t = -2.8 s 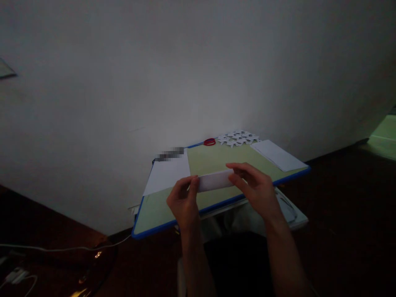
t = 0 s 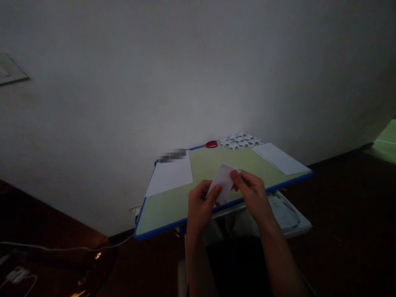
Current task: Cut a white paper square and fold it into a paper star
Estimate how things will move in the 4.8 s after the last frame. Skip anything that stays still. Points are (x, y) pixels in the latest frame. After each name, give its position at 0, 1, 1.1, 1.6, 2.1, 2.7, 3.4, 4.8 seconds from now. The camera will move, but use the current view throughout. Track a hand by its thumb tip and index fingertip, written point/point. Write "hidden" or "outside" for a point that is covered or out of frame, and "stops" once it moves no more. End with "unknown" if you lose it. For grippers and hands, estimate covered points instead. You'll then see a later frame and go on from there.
folded white paper square: (223, 183) (224, 184) (222, 184) (218, 181) (205, 195) (219, 189) (217, 188) (212, 185)
left hand: (219, 185)/(221, 191) (206, 177)/(199, 168) (207, 176)/(205, 169) (210, 181)/(209, 173) (203, 189)/(198, 186) (188, 175)/(201, 170) (213, 181)/(209, 177) (210, 179)/(192, 176)
right hand: (231, 172)/(235, 188) (233, 172)/(229, 160) (231, 174)/(231, 157) (225, 180)/(232, 155) (234, 187)/(222, 178) (224, 178)/(233, 176) (226, 180)/(229, 175) (223, 180)/(223, 180)

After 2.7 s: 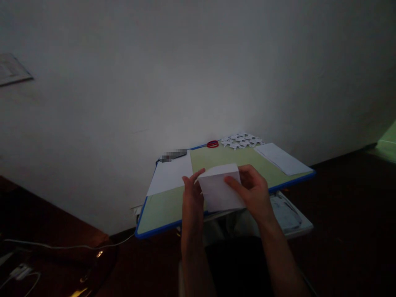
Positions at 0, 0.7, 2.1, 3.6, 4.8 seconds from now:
folded white paper square: (220, 189) (218, 188) (213, 184) (218, 192) (221, 193)
left hand: (190, 175)/(203, 169) (214, 180)/(210, 177) (212, 178)/(194, 175) (215, 181)/(192, 168) (216, 187)/(213, 176)
right hand: (225, 177)/(234, 175) (227, 179)/(231, 175) (225, 179)/(224, 180) stops

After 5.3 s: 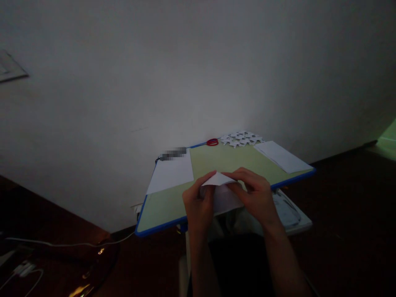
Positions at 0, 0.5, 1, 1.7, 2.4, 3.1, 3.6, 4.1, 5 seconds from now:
folded white paper square: (222, 191) (218, 193) (221, 193) (231, 194) (228, 192) (223, 196) (223, 196) (223, 191) (223, 191)
left hand: (214, 183)/(216, 174) (212, 185)/(209, 178) (221, 188)/(219, 182) (227, 189)/(223, 168) (215, 181)/(220, 175) (217, 182)/(218, 184) (216, 181)/(217, 184) (224, 193)/(219, 174) (220, 184)/(212, 172)
right hand: (226, 182)/(220, 176) (226, 183)/(221, 179) (228, 183)/(221, 176) (233, 175)/(228, 175) (231, 175)/(226, 171) (231, 185)/(217, 177) (231, 185)/(217, 179) (230, 188)/(221, 173) (228, 179)/(225, 173)

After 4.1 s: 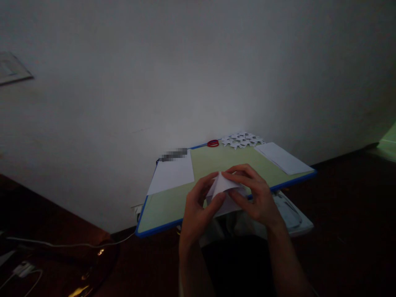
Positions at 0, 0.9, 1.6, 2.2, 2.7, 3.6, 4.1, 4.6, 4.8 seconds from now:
folded white paper square: (224, 192) (224, 192) (227, 188) (229, 189) (231, 195) (227, 206) (227, 209) (223, 200) (222, 202)
left hand: (225, 193)/(219, 175) (221, 185)/(213, 173) (222, 185)/(227, 185) (220, 189)/(219, 187) (221, 190)/(223, 193) (217, 186)/(217, 196) stops
right hand: (231, 189)/(222, 174) (229, 180)/(226, 174) (230, 182)/(228, 182) (240, 177)/(237, 179) (238, 175)/(237, 180) (228, 185)/(230, 193) (222, 190)/(223, 195) (222, 186)/(221, 189) (222, 188)/(223, 192)

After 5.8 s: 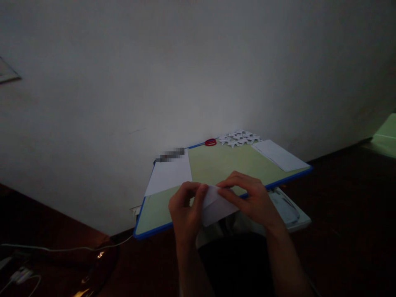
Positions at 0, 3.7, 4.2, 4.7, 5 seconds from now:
folded white paper square: (215, 205) (214, 193) (214, 194) (217, 194) (219, 192)

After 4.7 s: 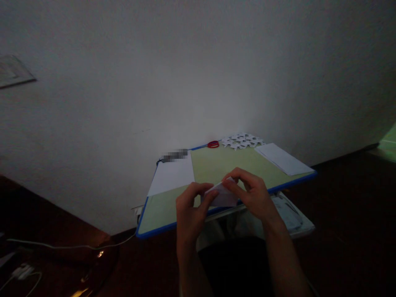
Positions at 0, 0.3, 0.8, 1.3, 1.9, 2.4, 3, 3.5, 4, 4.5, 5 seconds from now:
folded white paper square: (222, 195) (224, 193) (225, 190) (223, 192) (227, 210) (211, 207) (226, 188) (229, 199) (212, 201) (212, 201) (228, 199)
left hand: (215, 192)/(214, 189) (215, 191)/(215, 192) (220, 191)/(218, 191) (222, 195)/(224, 195) (221, 204)/(222, 209) (198, 204)/(199, 206) (230, 197)/(234, 196) (226, 195)/(228, 198) (193, 198)/(194, 202) (184, 183)/(179, 183) (217, 203)/(215, 201)
right hand: (224, 181)/(225, 186) (226, 187)/(226, 187) (225, 188)/(226, 189) (225, 192)/(225, 194) (236, 201)/(237, 205) (246, 186)/(245, 187) (233, 197)/(233, 197) (233, 195)/(233, 198) (251, 189)/(250, 193) (229, 214)/(226, 184) (236, 186)/(236, 183)

